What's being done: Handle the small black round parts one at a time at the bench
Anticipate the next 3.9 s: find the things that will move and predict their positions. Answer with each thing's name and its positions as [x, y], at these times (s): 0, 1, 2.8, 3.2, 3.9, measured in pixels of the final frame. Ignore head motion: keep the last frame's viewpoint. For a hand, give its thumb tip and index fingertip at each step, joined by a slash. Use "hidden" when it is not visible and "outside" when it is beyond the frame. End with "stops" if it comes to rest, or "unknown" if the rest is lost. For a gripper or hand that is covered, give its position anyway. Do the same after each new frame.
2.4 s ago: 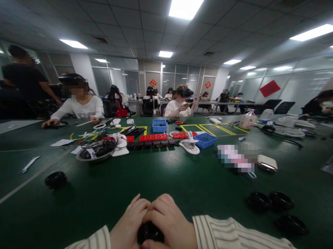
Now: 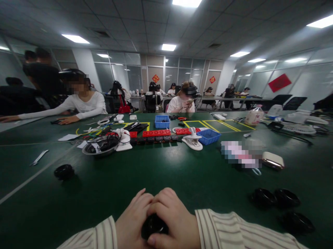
phone with pink screen and loop strap: [239, 156] [239, 154] [226, 160] [230, 158] [230, 158]
left hand: [159, 247]/[162, 214] outside/[161, 219] outside/[162, 216] [159, 245]/[165, 210] outside/[164, 211]
right hand: [151, 247]/[148, 217] [226, 141]/[242, 134] [191, 147]/[196, 136] outside/[134, 222] [139, 248]/[142, 216]

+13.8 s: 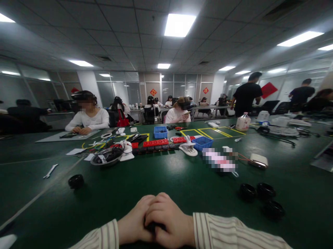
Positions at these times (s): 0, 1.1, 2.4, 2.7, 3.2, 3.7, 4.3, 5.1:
small black round part: [155, 227] [153, 227] [152, 221] [153, 224] [153, 222] [154, 219] [152, 221] [154, 222]
left hand: [155, 240]/[164, 205] outside/[165, 207] [154, 233]/[164, 211] [156, 240]/[164, 204] [155, 234]/[160, 216] [159, 238]/[160, 204] [152, 231]/[159, 218] [154, 234]/[158, 218]
right hand: [155, 233]/[148, 229] [148, 240]/[142, 224] [156, 231]/[149, 226] [153, 235]/[147, 224] [155, 230]/[151, 225] [151, 230]/[148, 210] [160, 230]/[151, 226] [154, 228]/[149, 221]

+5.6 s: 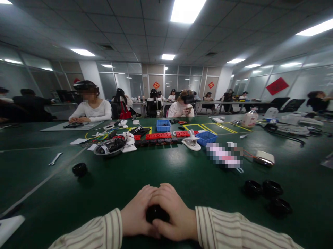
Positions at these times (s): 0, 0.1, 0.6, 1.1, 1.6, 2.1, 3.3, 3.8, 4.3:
small black round part: [157, 214] [157, 210] [151, 212] [158, 211] [151, 214] [157, 214] [150, 216] [156, 217] [150, 216]
left hand: [160, 235]/[166, 197] [163, 239]/[164, 195] [156, 226]/[164, 210] [163, 239]/[165, 197] [159, 230]/[167, 210] [160, 224]/[159, 213] [155, 234]/[165, 211] [161, 226]/[163, 207] [158, 234]/[162, 211]
right hand: [156, 225]/[149, 210] [153, 220]/[151, 202] [161, 227]/[154, 224] [152, 218]/[154, 204] [163, 230]/[157, 232] [153, 219]/[154, 210] [161, 235]/[154, 236] [148, 233]/[150, 213] [161, 237]/[149, 233]

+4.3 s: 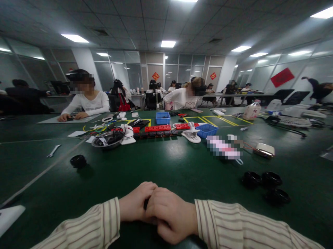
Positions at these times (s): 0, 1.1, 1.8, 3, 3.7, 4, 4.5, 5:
small black round part: [149, 205] [156, 211] [149, 209] [156, 213] [149, 209] [156, 212] [153, 210] [157, 209]
right hand: [159, 225]/[148, 222] [152, 219]/[149, 209] [157, 229]/[152, 228] [151, 224]/[148, 211] [157, 229]/[152, 229] [148, 230]/[149, 207] [153, 219]/[151, 214] [149, 220]/[151, 206]

